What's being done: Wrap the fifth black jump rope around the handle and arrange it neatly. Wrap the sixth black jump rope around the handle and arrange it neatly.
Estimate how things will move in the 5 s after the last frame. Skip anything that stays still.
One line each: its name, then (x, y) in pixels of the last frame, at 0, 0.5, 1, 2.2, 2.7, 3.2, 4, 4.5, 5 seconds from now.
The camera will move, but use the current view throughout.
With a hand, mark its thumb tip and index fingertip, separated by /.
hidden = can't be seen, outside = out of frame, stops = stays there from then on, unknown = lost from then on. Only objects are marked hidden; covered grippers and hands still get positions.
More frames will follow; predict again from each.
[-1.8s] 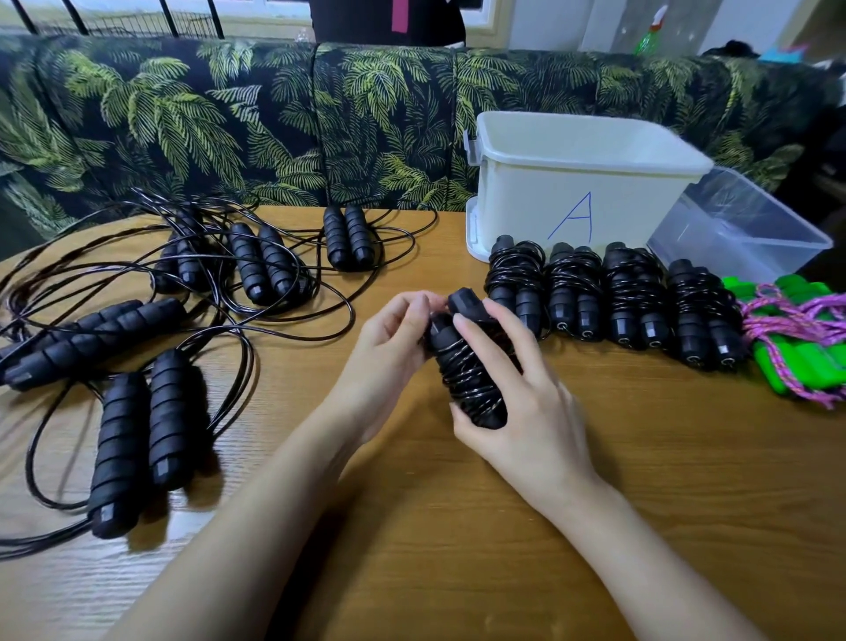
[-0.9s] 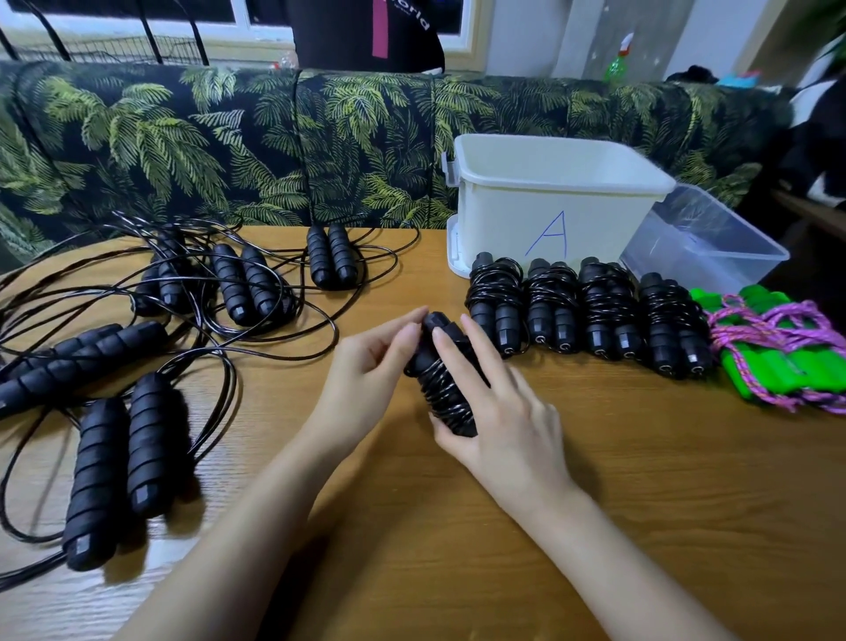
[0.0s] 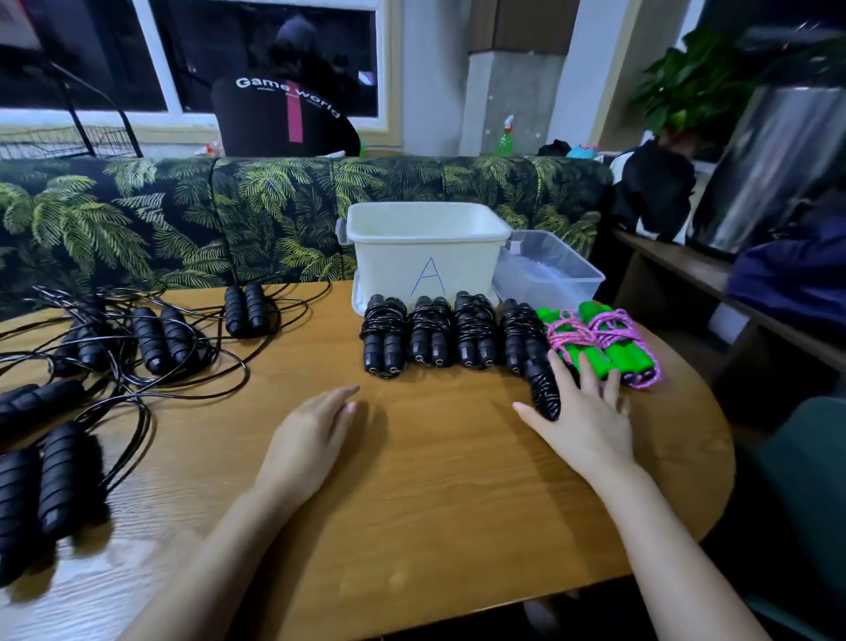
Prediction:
black jump rope with foam handles: (551, 391) (573, 410) stops
black jump rope with foam handles: (246, 311) (246, 311) (246, 311) (236, 457) (261, 455) (261, 451) (265, 438) (260, 435) (252, 437)
left hand: (352, 408)/(357, 389) (329, 429)/(336, 400) (221, 343)/(223, 319) (210, 450)/(216, 431) (245, 491)/(269, 412) (246, 477)/(268, 414) (246, 471)/(252, 432) (249, 467)/(251, 442) (277, 491)/(253, 428)
right hand: (516, 402)/(554, 351) (427, 396)/(434, 343) (262, 339)/(259, 300) (221, 507)/(223, 446) (336, 438)/(322, 392) (349, 433)/(365, 423) (385, 434)/(397, 430) (250, 546)/(278, 551) (228, 567)/(262, 556)

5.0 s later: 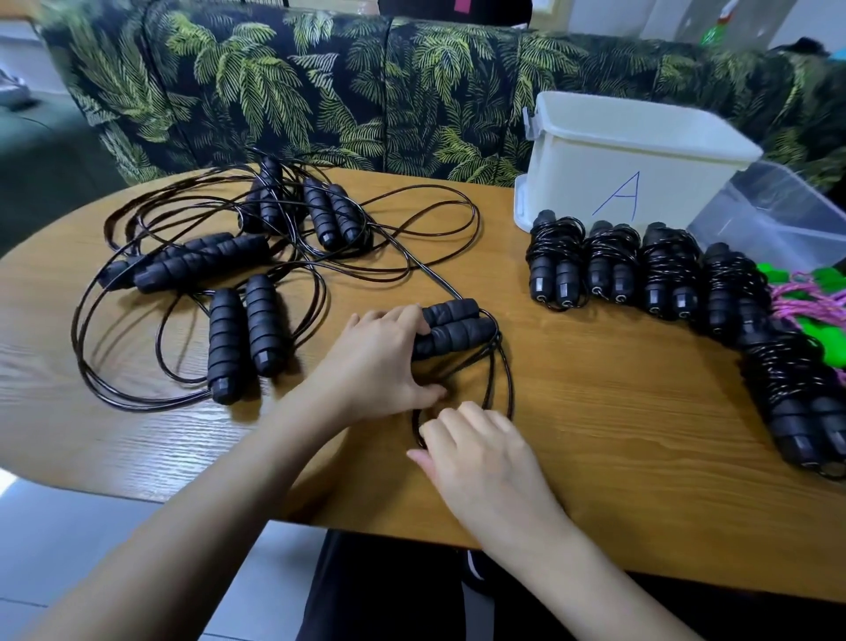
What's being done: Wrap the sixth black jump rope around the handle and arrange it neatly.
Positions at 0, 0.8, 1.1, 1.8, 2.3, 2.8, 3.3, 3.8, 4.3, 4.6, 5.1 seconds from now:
black jump rope with foam handles: (431, 332) (436, 332) (437, 332) (433, 347) (410, 280) (460, 286) (451, 284) (448, 297) (445, 318) (486, 381) (472, 334)
left hand: (452, 391)/(427, 323) (427, 366)/(424, 310) (427, 358)/(432, 307) (426, 373)/(421, 263) (399, 326)/(372, 243) (457, 323)/(435, 242) (474, 317)/(447, 271) (464, 332)/(445, 265) (468, 358)/(445, 271) (501, 419)/(482, 310) (474, 395)/(430, 293)
right hand: (411, 448)/(436, 446) (531, 414)/(558, 411) (548, 382)/(552, 384) (457, 240)/(467, 253) (458, 324)/(457, 359) (468, 324)/(460, 340) (469, 344)/(484, 370) (557, 365)/(581, 375) (578, 324)/(576, 337) (514, 266)/(526, 282) (492, 323)/(501, 338)

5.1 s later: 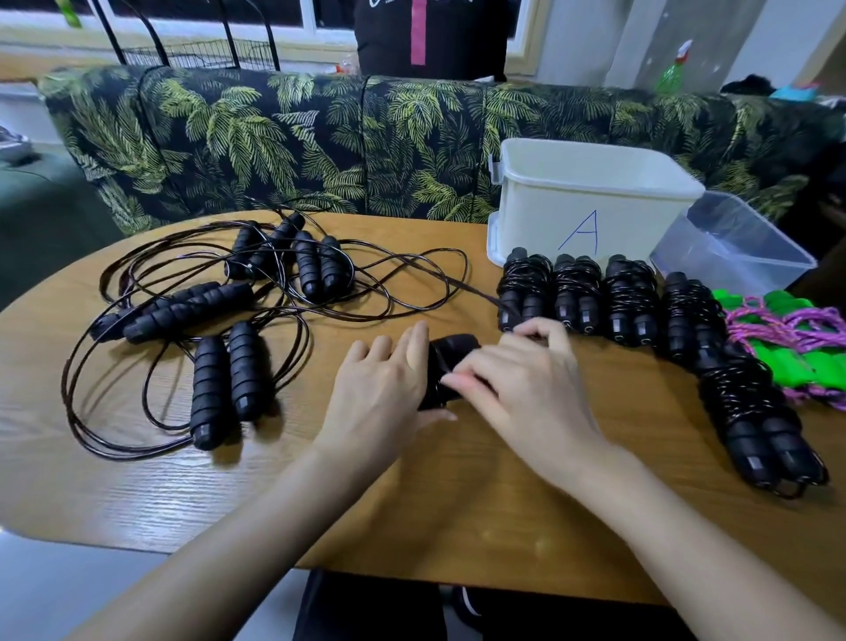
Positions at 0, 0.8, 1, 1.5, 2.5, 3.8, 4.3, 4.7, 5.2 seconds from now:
black jump rope with foam handles: (438, 373) (432, 344) (417, 341) (404, 344) (419, 385) (422, 376) (491, 289) (497, 295) (482, 313)
left hand: (446, 429)/(401, 335) (459, 377)/(425, 314) (432, 371)/(412, 306) (419, 376)/(403, 311) (445, 422)/(404, 361) (429, 323)/(425, 358) (505, 362)/(468, 284) (483, 326)/(466, 293) (475, 323)/(457, 306)
right hand: (450, 364)/(463, 377) (464, 417)/(473, 412) (500, 412)/(512, 408) (541, 386)/(544, 393) (442, 324)/(468, 341) (453, 378)/(435, 318) (499, 313)/(511, 286) (510, 307)/(535, 274) (473, 336)/(488, 275)

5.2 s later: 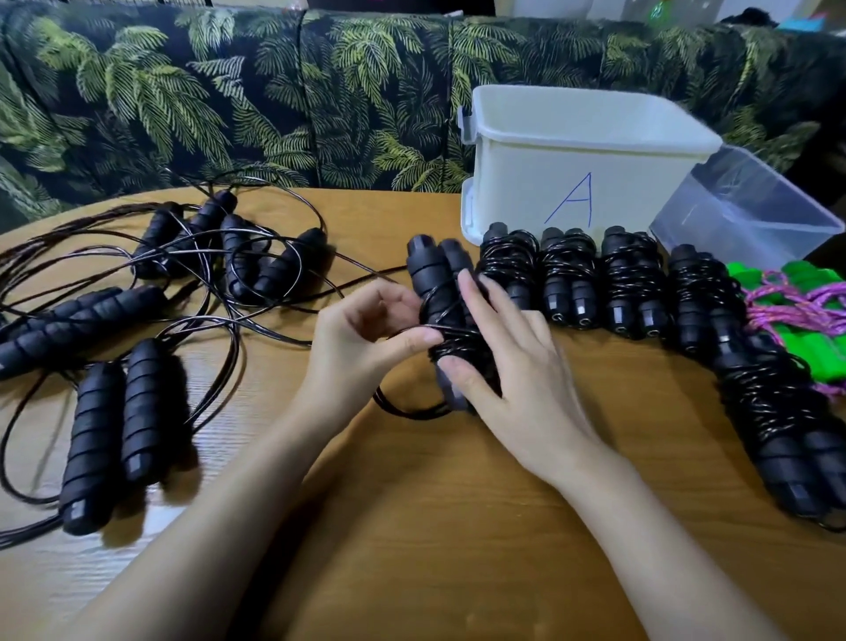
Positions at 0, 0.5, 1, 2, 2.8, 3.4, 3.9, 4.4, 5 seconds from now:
black jump rope with foam handles: (453, 321) (475, 311) (460, 308) (444, 315) (450, 329) (455, 326) (432, 339) (451, 333) (459, 330)
left hand: (445, 334)/(419, 312) (449, 340)/(451, 294) (445, 331)/(429, 277) (416, 311)/(403, 276) (441, 327)/(419, 280) (432, 326)/(423, 283) (428, 327)/(420, 273) (440, 342)/(429, 278) (423, 313)/(418, 261)
right hand: (442, 356)/(459, 268) (458, 365)/(483, 260) (449, 368)/(472, 272) (474, 334)/(478, 269) (402, 385)/(475, 272) (430, 375)/(484, 267) (424, 388)/(446, 292) (408, 389)/(463, 274) (434, 374)/(475, 268)

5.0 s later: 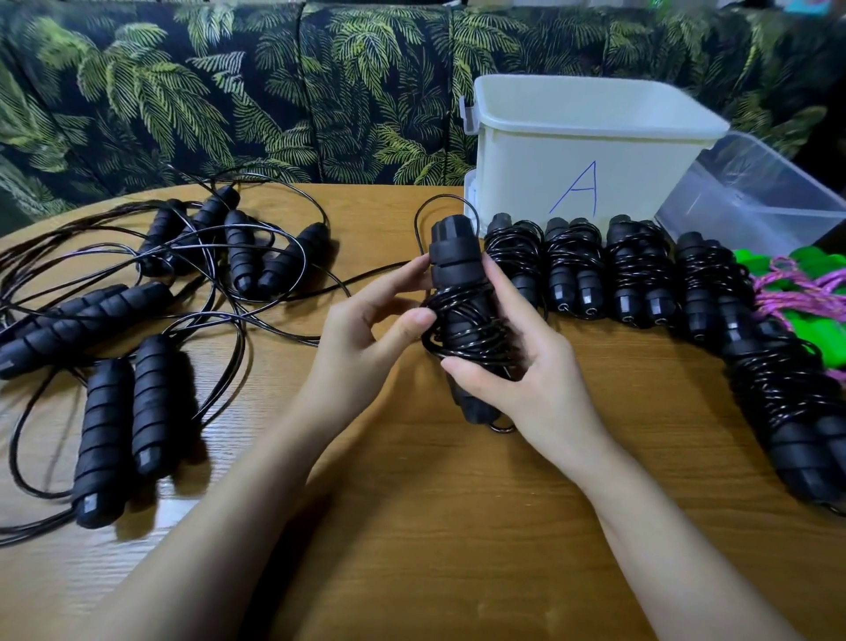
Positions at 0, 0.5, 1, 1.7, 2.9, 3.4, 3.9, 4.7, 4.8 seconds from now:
black jump rope with foam handles: (467, 320) (455, 311) (445, 325) (461, 318) (469, 312) (465, 314) (466, 315) (456, 323) (454, 323)
left hand: (430, 303)/(424, 251) (418, 302)/(409, 255) (446, 319)/(411, 276) (438, 310)/(416, 265) (439, 315)/(424, 267) (456, 318)/(423, 266) (438, 317)/(420, 252) (444, 312)/(413, 261) (438, 311)/(409, 258)
right hand: (442, 364)/(481, 257) (444, 351)/(472, 254) (408, 381)/(464, 267) (440, 347)/(498, 249) (445, 355)/(490, 261) (444, 354)/(482, 264) (440, 361)/(471, 281) (452, 345)/(477, 266) (450, 340)/(481, 262)

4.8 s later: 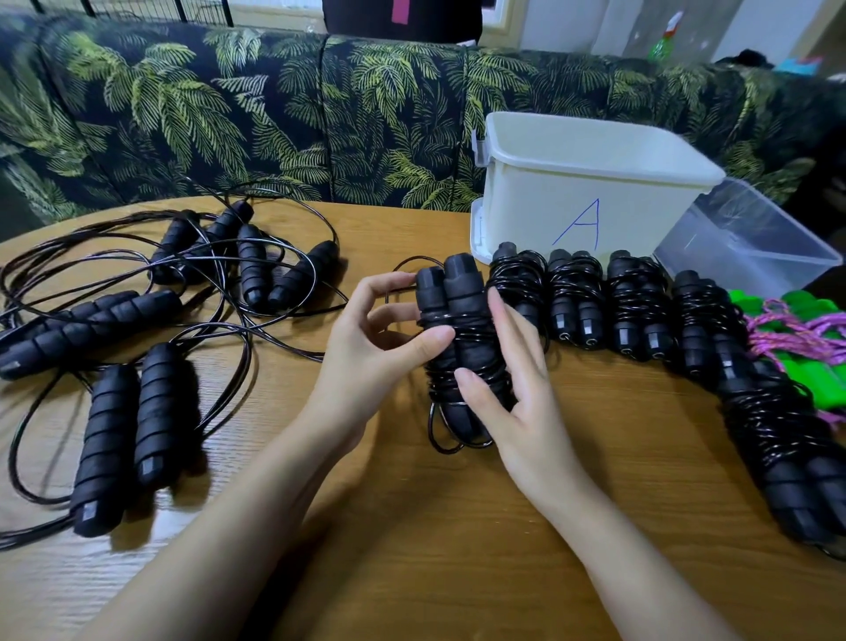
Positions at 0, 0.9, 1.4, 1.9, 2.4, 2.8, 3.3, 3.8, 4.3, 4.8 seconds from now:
left hand: (448, 336)/(420, 282) (460, 321)/(432, 271) (468, 330)/(444, 280) (468, 323)/(449, 267) (463, 327)/(442, 271) (480, 344)/(452, 273) (455, 332)/(445, 284) (459, 325)/(434, 268) (463, 323)/(428, 265) (446, 311)/(425, 259)
right hand: (457, 364)/(490, 290) (477, 345)/(481, 279) (441, 390)/(479, 292) (440, 375)/(468, 302) (437, 373)/(463, 291) (434, 381)/(472, 321) (439, 382)/(475, 307) (433, 391)/(453, 317) (442, 381)/(472, 299) (449, 365)/(491, 275)

